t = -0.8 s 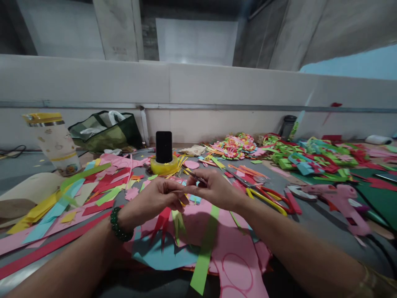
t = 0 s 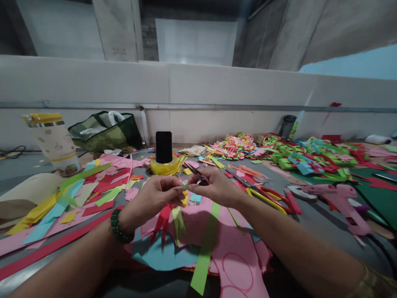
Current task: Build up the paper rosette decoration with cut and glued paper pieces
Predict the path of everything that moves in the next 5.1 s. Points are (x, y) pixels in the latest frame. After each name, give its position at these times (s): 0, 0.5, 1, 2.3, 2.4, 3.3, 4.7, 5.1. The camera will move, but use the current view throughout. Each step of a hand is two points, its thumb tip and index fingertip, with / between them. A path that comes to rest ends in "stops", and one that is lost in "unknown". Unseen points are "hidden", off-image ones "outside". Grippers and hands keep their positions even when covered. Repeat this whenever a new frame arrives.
small dark metal snips: (197, 173) (197, 172) (196, 173) (200, 177) (199, 177) (200, 184) (198, 173) (198, 173)
left hand: (189, 189)/(185, 196) (186, 182)/(182, 189) (188, 182)/(183, 191) (190, 188)/(187, 188) (190, 188)/(186, 187) (187, 184)/(186, 186) (188, 186)/(189, 189) (187, 188)/(188, 189)

